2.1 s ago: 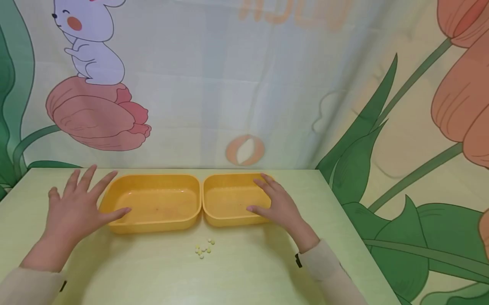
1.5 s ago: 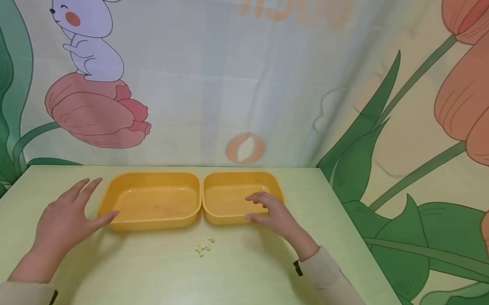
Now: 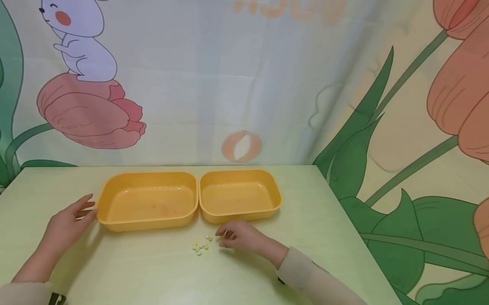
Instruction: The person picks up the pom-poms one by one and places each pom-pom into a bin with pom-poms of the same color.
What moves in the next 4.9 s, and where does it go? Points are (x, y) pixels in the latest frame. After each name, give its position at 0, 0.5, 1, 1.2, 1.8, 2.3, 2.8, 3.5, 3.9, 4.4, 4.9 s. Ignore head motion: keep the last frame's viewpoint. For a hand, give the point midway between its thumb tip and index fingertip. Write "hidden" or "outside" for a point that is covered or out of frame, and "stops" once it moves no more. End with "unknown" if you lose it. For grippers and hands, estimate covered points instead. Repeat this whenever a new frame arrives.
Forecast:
small yellow pom-pom: (210, 239) (210, 239) (210, 239) (210, 240) (210, 241) (212, 241) (215, 236) (221, 205) (226, 182) (228, 166) (228, 164)
right hand: (220, 233) (215, 233) (214, 233) (213, 234) (214, 236) (215, 236) (218, 231) (224, 202) (229, 181) (231, 167) (231, 164)

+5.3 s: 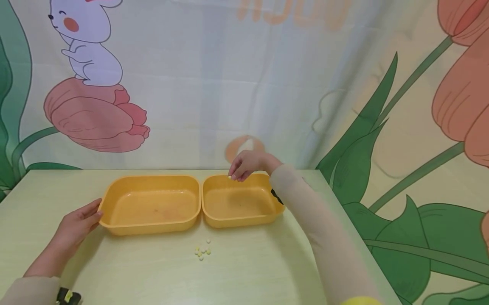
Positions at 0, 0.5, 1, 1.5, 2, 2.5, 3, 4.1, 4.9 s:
small yellow pom-pom: (229, 177) (229, 188) (230, 196) (230, 201) stops
right hand: (232, 176) (232, 186) (233, 193) (233, 199) (232, 199) (235, 196) (232, 186) (229, 197) (219, 231)

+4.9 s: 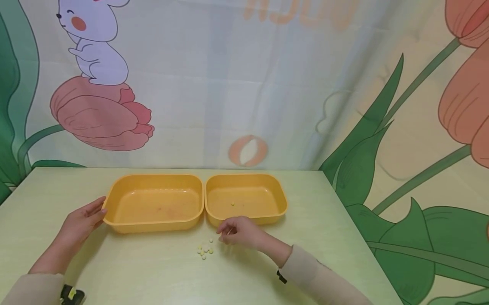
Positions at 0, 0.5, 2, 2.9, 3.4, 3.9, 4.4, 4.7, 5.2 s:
small white pom-pom: (211, 241) (211, 241) (211, 243) (210, 233) (205, 206) (199, 181) (186, 168) (174, 161) (157, 160)
right hand: (222, 230) (218, 234) (216, 237) (214, 229) (209, 204) (204, 181) (192, 169) (180, 163) (165, 162)

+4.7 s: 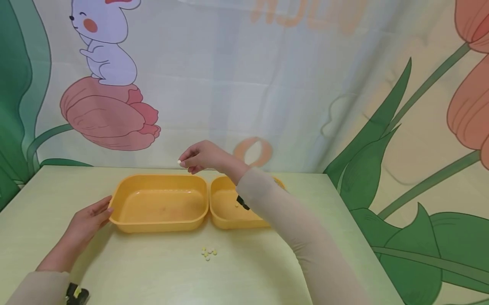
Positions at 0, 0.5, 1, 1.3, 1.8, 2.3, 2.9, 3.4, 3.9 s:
small white pom-pom: (180, 162) (163, 161) (161, 171) (158, 178) (157, 192) (161, 206) (166, 212) stops
right hand: (186, 164) (171, 163) (169, 171) (166, 177) (165, 189) (170, 200) (176, 204) (175, 205) (176, 192)

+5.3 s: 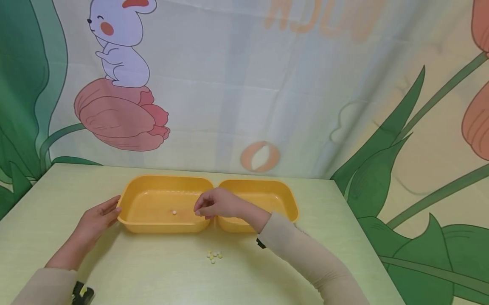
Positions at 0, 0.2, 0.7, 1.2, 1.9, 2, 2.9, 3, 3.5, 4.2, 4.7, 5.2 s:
small yellow pom-pom: (220, 256) (220, 256) (220, 256) (220, 256) (219, 257) (219, 257) (223, 255) (225, 254) (239, 240) (255, 207) (256, 190) (252, 187)
right hand: (200, 209) (206, 219) (221, 238) (225, 250) (224, 251) (224, 251) (226, 249) (228, 247) (242, 234) (256, 204) (257, 189) (254, 186)

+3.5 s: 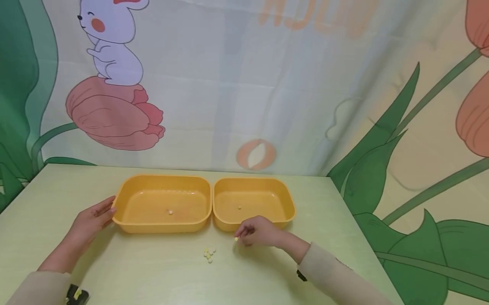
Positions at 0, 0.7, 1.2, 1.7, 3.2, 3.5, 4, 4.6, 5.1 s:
small yellow pom-pom: (236, 239) (252, 206) (253, 189) (249, 186) (247, 206) stops
right hand: (239, 233) (253, 203) (254, 188) (250, 185) (249, 202) (248, 203) (248, 203) (249, 201) (252, 191)

